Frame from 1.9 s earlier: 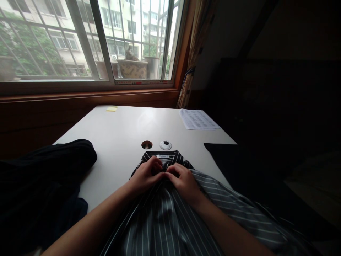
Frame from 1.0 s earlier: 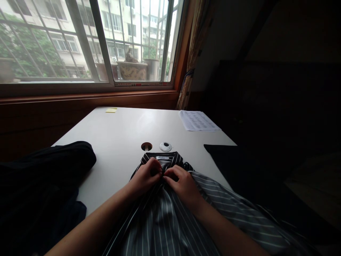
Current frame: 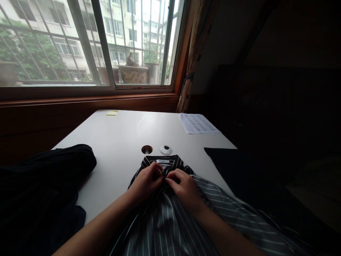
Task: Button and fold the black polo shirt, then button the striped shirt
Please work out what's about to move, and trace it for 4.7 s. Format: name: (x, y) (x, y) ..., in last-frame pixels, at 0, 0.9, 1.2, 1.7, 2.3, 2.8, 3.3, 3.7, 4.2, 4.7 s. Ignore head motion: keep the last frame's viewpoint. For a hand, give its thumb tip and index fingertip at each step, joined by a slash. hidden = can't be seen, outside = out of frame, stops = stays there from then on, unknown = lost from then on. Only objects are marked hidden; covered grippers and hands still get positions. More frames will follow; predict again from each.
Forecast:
black shirt with white stripes: (168, 210) (166, 206) (165, 204) (164, 200) (164, 197) (166, 198) (170, 199) (169, 200) (167, 206) (163, 212)
left hand: (162, 178)/(163, 172) (155, 172)/(157, 173) (155, 173)/(159, 172) (159, 174)/(164, 172) (157, 178)/(166, 173) (155, 176)/(164, 169) (152, 172)/(159, 163) stops
right hand: (168, 178)/(167, 181) (168, 179)/(163, 174) (169, 180)/(163, 171) (170, 181)/(164, 170) (170, 181)/(165, 174) (174, 180)/(173, 179) (199, 181)/(192, 179) (182, 215)/(181, 212) outside (158, 194)/(163, 187)

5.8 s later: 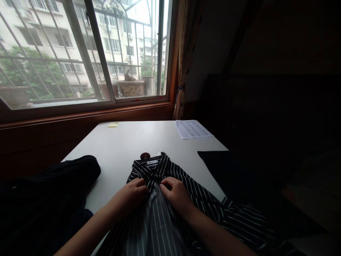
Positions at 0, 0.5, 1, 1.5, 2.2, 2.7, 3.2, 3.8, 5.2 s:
left hand: (146, 194)/(151, 195) (145, 194)/(148, 194) (155, 186)/(154, 190) (157, 187)/(158, 190) (157, 191)/(158, 191) (157, 188)/(158, 186) (156, 190)/(158, 190) (156, 191)/(155, 192) (155, 190)/(156, 190)

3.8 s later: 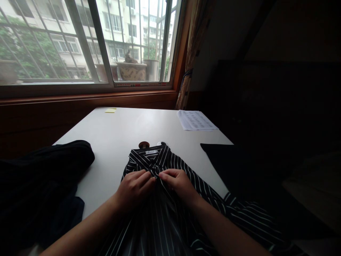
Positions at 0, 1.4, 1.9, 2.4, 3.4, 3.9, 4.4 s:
right hand: (160, 174)/(158, 178) (157, 182)/(156, 178) (156, 183)/(156, 177) (157, 184)/(157, 176) (161, 180)/(159, 179) (157, 179)/(157, 178) (159, 175)/(156, 176)

